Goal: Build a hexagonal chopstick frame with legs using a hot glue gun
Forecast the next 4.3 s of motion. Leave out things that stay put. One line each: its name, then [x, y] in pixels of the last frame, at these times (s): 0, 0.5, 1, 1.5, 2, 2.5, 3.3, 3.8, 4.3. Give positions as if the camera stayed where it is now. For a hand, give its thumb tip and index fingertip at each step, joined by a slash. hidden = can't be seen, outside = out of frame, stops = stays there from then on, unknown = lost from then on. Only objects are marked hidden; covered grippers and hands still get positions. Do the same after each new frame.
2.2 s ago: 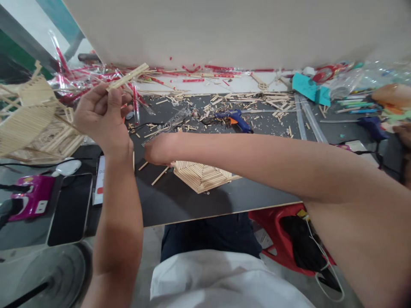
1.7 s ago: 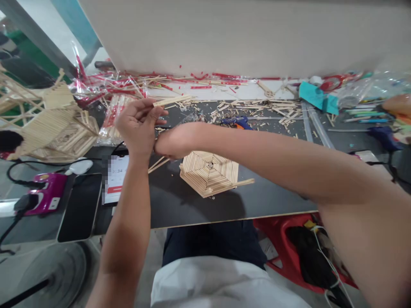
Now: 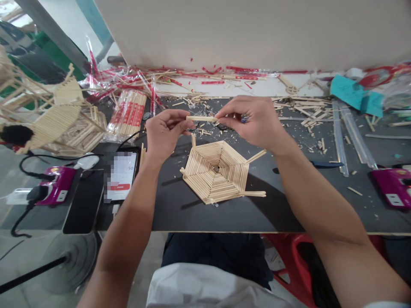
small bundle of short wooden chopsticks: [201, 119] [200, 118] [203, 117] [209, 111] [217, 99] [221, 106] [220, 108] [218, 107] [216, 105]
left hand: [194, 119]/[188, 116] [195, 118]/[188, 116] [192, 121]/[189, 114] [198, 116]/[195, 106] [196, 107]/[198, 101] [198, 109]/[194, 109] [201, 110]/[199, 110] [205, 115]/[206, 107] [205, 106]/[203, 102]
right hand: [217, 120]/[215, 122] [214, 120]/[212, 120] [216, 115]/[217, 122] [221, 109]/[223, 114] [234, 100]/[235, 105] [233, 105]/[234, 109] [232, 106]/[233, 110] [231, 106]/[232, 110] [225, 106]/[228, 113]

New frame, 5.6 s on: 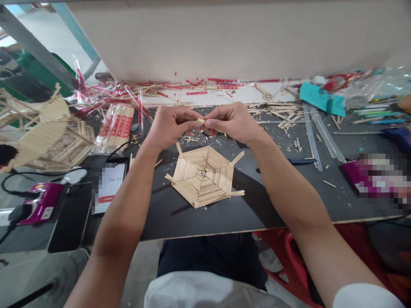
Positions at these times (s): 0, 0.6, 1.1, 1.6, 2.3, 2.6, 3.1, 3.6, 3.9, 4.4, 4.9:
left hand: [202, 124]/[202, 122] [201, 124]/[203, 120] [173, 126]/[179, 127] [178, 122]/[179, 128] [195, 126]/[195, 125] [196, 124]/[195, 123] [196, 123]/[195, 122] [196, 124]/[195, 124] [196, 128]/[194, 125] [198, 128]/[198, 125] [186, 123]/[183, 118]

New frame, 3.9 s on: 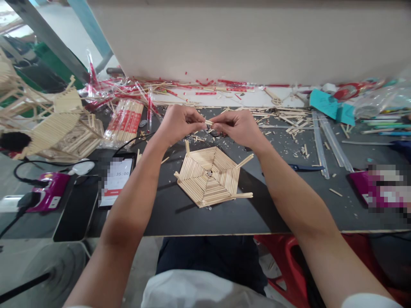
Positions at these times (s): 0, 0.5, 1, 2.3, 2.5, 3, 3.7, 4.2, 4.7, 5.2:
small bundle of short wooden chopsticks: [208, 122] [206, 124] [207, 117] [225, 110] [225, 110] [212, 109] [207, 115] [221, 111] [219, 120] [213, 122]
left hand: [205, 127]/[203, 124] [207, 128]/[207, 125] [196, 122]/[193, 117] [189, 126]/[187, 126] [188, 120]/[190, 125] [203, 115]/[201, 114] [193, 115]/[193, 118] [187, 120]/[187, 126] [189, 118]/[187, 127] [207, 131]/[209, 124]
right hand: [211, 127]/[208, 125] [209, 127]/[208, 126] [216, 122]/[213, 119] [233, 95]/[235, 108] [230, 95]/[235, 111] [219, 109]/[224, 115] [213, 118]/[219, 123] [227, 109]/[234, 108] [217, 122]/[222, 117] [207, 126]/[210, 122]

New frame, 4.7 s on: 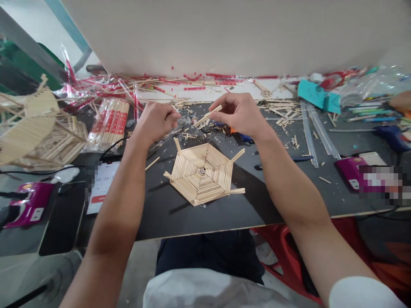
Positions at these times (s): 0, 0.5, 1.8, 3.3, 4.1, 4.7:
small bundle of short wooden chopsticks: [207, 116] [201, 118] [200, 108] [201, 116] [197, 115] [196, 116]
left hand: [177, 116]/[176, 125] [197, 128]/[198, 120] [194, 110]/[188, 127] [192, 118]/[196, 119] [181, 117]/[186, 121] [190, 117]/[197, 118]
right hand: [206, 118]/[211, 113] [195, 123]/[198, 119] [198, 103]/[204, 105] [202, 117]/[201, 118] [209, 108]/[209, 115] [201, 119]/[201, 119]

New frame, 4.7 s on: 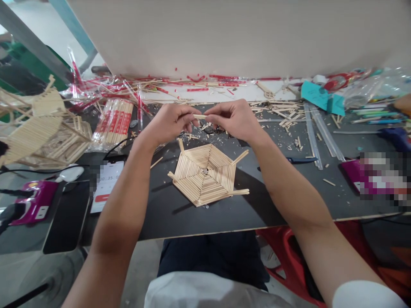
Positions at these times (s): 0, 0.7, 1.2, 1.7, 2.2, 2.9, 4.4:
small bundle of short wooden chopsticks: [200, 116] [202, 118] [203, 119] [201, 122] [201, 122] [202, 121] [191, 122]
left hand: [193, 117]/[201, 119] [200, 119]/[203, 122] [200, 120]/[203, 122] [198, 123]/[204, 127] [192, 120]/[195, 124] [178, 123]/[176, 123] [199, 124]/[193, 121]
right hand: [205, 120]/[205, 119] [204, 120]/[205, 118] [204, 125]/[205, 121] [198, 124]/[207, 123] [208, 128]/[202, 120] [212, 119]/[215, 118] [215, 122]/[219, 114]

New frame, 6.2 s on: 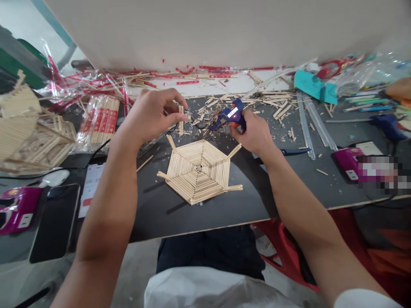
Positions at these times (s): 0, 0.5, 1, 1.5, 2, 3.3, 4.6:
small bundle of short wooden chopsticks: [181, 120] [182, 122] [182, 123] [186, 126] [190, 130] [196, 127] [204, 132]
blue hot glue gun with orange trigger: [230, 115] [228, 119] [229, 120] [230, 120] [230, 119] [228, 120] [235, 122]
left hand: [188, 118]/[185, 111] [188, 119]/[184, 113] [188, 120]/[185, 114] [192, 123]/[190, 121] [195, 125]/[196, 123] [202, 123]/[200, 119] [208, 123]/[207, 123]

